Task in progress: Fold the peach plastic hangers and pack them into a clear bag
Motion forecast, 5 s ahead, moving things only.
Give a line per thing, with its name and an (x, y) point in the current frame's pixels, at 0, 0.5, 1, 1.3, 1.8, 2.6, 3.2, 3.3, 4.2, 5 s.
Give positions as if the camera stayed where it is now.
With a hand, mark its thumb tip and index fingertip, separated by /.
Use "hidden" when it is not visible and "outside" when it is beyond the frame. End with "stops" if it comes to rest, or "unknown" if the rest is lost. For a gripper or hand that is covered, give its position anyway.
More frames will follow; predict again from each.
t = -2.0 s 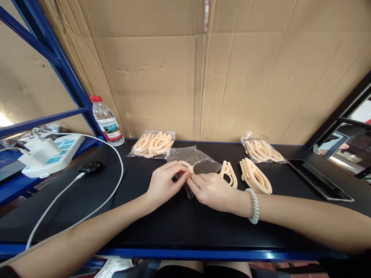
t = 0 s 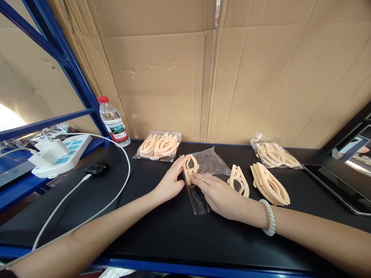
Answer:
peach folding hanger: (190, 169) (191, 167) (194, 168) (196, 168) (198, 165) stops
peach folding hanger: (272, 183) (272, 183) (272, 183) (272, 183) (272, 183) (274, 181) (288, 178) (287, 168) (213, 181) (214, 178)
left hand: (180, 184)/(192, 158) (180, 182)/(191, 161) (182, 181)/(194, 162) (190, 178)/(200, 166) (193, 177)/(201, 169) (193, 179)/(202, 171) (194, 179)/(202, 171) (195, 178)/(201, 169) (207, 183)/(205, 176) (205, 178)/(204, 172)
right hand: (207, 190)/(190, 180) (207, 189)/(194, 180) (220, 195)/(201, 186) (267, 162)/(260, 162) (272, 190)/(279, 180) (262, 165)/(267, 165) (277, 156)/(284, 162) (280, 146)/(284, 155) (227, 180)/(222, 175) (232, 181)/(221, 168)

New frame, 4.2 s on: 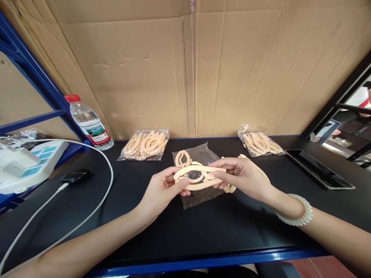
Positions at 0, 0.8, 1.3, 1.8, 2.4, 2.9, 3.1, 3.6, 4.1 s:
left hand: (193, 179)/(191, 173) (191, 175)/(190, 169) (189, 172)/(191, 167) (187, 173)/(193, 170) (182, 168)/(189, 168) (179, 168)/(187, 166) (180, 168)/(187, 170) (181, 170)/(189, 172) (196, 194)/(194, 183)
right hand: (212, 174)/(208, 170) (216, 175)/(207, 163) (216, 177)/(208, 165) (215, 180)/(208, 170) (216, 190)/(205, 171) (226, 186)/(214, 179) (231, 195)/(213, 189) (234, 201)/(216, 196) unknown

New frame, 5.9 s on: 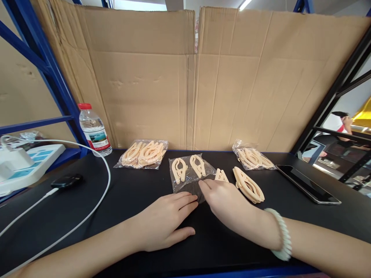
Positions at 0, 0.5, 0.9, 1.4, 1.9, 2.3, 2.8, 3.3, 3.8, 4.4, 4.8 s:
peach folding hanger: (250, 184) (250, 184) (251, 183) (256, 186) (264, 188) (263, 186) (207, 193) (201, 196) (196, 191) (195, 192) (194, 194)
left hand: (194, 231)/(201, 206) (194, 228)/(204, 208) (194, 227)/(203, 208) (194, 228)/(202, 208) (194, 228)/(203, 209) (194, 226)/(204, 209) (199, 204)/(194, 174) (195, 192)/(195, 180) (190, 186)/(192, 177) (191, 188)/(194, 180) (188, 188)/(194, 181)
right hand: (213, 193)/(205, 193) (245, 186)/(255, 186) (252, 189)/(261, 192) (237, 173)/(240, 171) (244, 171)/(248, 171) (252, 164)/(245, 160) (212, 174)/(215, 173) (208, 180)/(210, 179) (216, 184)/(208, 171) (220, 189)/(212, 181) (223, 192)/(212, 189)

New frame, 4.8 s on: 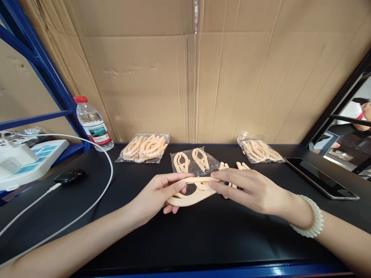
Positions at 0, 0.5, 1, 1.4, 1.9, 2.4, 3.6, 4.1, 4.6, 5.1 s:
peach folding hanger: (193, 192) (192, 193) (196, 191) (222, 193) (208, 164) (200, 156) stops
peach folding hanger: (243, 167) (243, 167) (243, 167) (243, 167) (243, 167) (243, 167) (243, 167) (268, 187) (269, 193) (284, 196)
left hand: (188, 183)/(195, 176) (188, 181)/(195, 178) (185, 175)/(189, 175) (188, 186)/(187, 177) (201, 166)/(198, 169) (196, 160)/(196, 163) (180, 185)/(181, 188) (181, 187)/(182, 190) stops
right hand: (226, 188)/(214, 185) (226, 200)/(213, 194) (249, 217)/(218, 206) (264, 221)/(235, 205) (216, 177)/(212, 179) (211, 169)/(206, 166) (242, 162)/(237, 159) (233, 163)/(246, 166) (241, 170)/(248, 169) (248, 165)/(255, 165)

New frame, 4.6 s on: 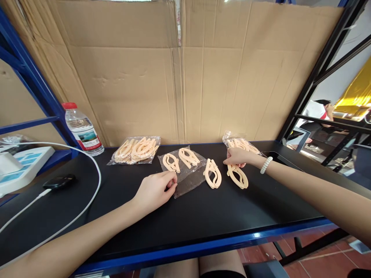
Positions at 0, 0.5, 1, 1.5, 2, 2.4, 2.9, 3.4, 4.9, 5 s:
peach folding hanger: (237, 175) (242, 173) (207, 159) (182, 170) (179, 168) (182, 172) (196, 183) (172, 162) (169, 161) (169, 161)
left hand: (173, 184)/(173, 187) (172, 184)/(173, 188) (177, 174)/(176, 173) (182, 178)/(179, 173) (176, 170)/(176, 169) (173, 172)/(178, 172) (179, 184)/(173, 177) (173, 169)/(173, 171) (179, 187)/(181, 190) (178, 186)/(180, 189)
right hand: (225, 165)/(230, 163) (229, 159)/(235, 159) (217, 146)/(217, 146) (191, 164)/(197, 161) (196, 168)/(191, 162) (208, 178)/(195, 176) (230, 195)/(211, 189) (186, 174)/(182, 172) (224, 166)/(206, 167) (225, 170)/(212, 171)

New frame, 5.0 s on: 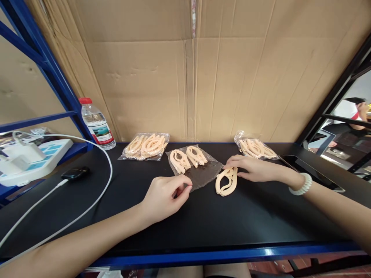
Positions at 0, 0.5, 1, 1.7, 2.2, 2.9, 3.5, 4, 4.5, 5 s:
peach folding hanger: (226, 181) (234, 188) (236, 187) (196, 182) (195, 178) (204, 178) (196, 160) (193, 158) (185, 160) (188, 161)
clear plastic bag: (195, 166) (196, 167) (196, 167) (192, 163) (192, 163) (195, 168) (193, 169) (193, 169) (192, 173) (195, 174)
left hand: (187, 186)/(189, 190) (185, 183)/(187, 185) (187, 183)/(188, 185) (195, 181)/(195, 177) (190, 175)/(191, 177) (178, 166)/(175, 166) (180, 168)/(183, 168) (183, 172)/(185, 175) (182, 176)/(185, 178) (179, 196)/(187, 190)
right hand: (238, 172)/(223, 172) (249, 188)/(239, 178) (254, 184)/(245, 177) (218, 177)/(212, 171) (220, 186)/(211, 170) (245, 195)/(224, 186) (213, 174)/(203, 171) (192, 171)/(188, 168) (198, 170)/(192, 167) (223, 164)/(212, 156)

